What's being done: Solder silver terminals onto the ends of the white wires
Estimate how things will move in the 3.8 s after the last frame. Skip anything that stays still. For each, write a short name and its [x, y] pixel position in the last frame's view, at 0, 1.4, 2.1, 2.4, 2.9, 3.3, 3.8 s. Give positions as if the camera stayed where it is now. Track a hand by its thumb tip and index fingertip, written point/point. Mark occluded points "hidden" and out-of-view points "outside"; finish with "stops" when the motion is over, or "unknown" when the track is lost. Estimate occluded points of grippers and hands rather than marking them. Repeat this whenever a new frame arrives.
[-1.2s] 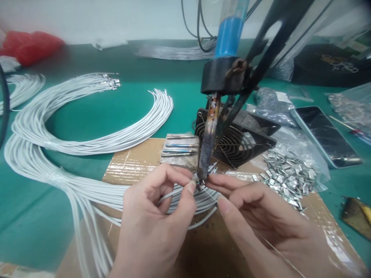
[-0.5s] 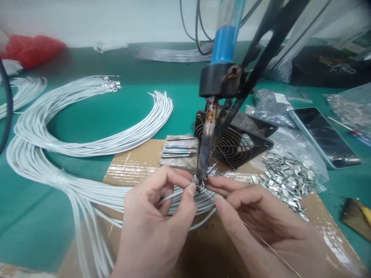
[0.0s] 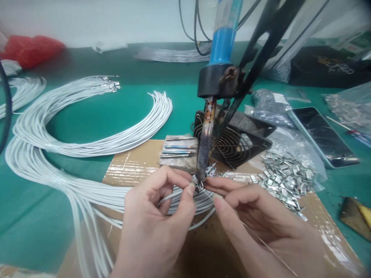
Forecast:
right hand: [213, 195]/[221, 214] [210, 196]/[218, 212] [210, 197]/[216, 212] [211, 198]/[217, 214] [211, 197]/[215, 213] stops

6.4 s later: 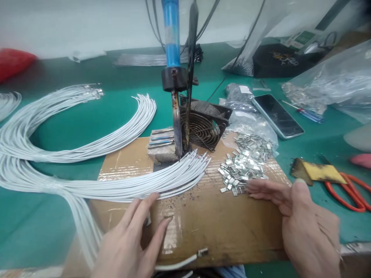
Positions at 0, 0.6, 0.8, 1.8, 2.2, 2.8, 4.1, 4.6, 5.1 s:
white wire: hidden hidden [174, 240] [166, 216] [171, 219] [170, 219] [170, 215] [168, 220] [169, 217]
small silver terminal: hidden hidden [235, 190] [212, 199] [194, 207] [196, 215] [196, 215] [197, 220] [187, 205]
thin solder wire: [326, 235] [292, 219] [283, 230] [259, 231] [235, 232] [237, 227] [235, 220] [241, 224] [218, 240]
right hand: [294, 176]/[252, 185] [248, 188]/[244, 193] [237, 192]/[234, 190] [215, 201]/[211, 204] [194, 206]/[188, 203] [188, 208]/[189, 211] [189, 207]/[198, 223] [185, 222]/[192, 228] [194, 212]/[183, 216]

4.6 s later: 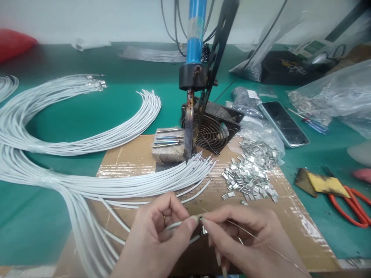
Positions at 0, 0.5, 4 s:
small silver terminal: [203, 227] [192, 210] [204, 214]
thin solder wire: [252, 236] [227, 251] [257, 233]
left hand: [203, 218]/[185, 230] [197, 206]/[189, 215] [208, 215]/[198, 219]
right hand: [192, 229]/[198, 235] [200, 218]/[190, 222] [206, 205]/[205, 210]

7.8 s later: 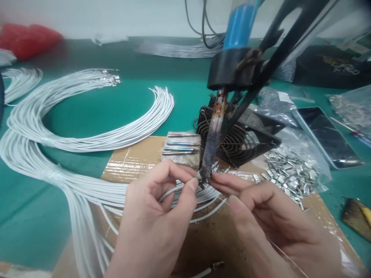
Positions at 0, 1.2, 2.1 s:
left hand: [206, 173]/[196, 178] [195, 180]/[194, 191] [198, 181]/[196, 192]
right hand: [230, 193]/[231, 218] [225, 198]/[228, 225] [223, 196]/[227, 221]

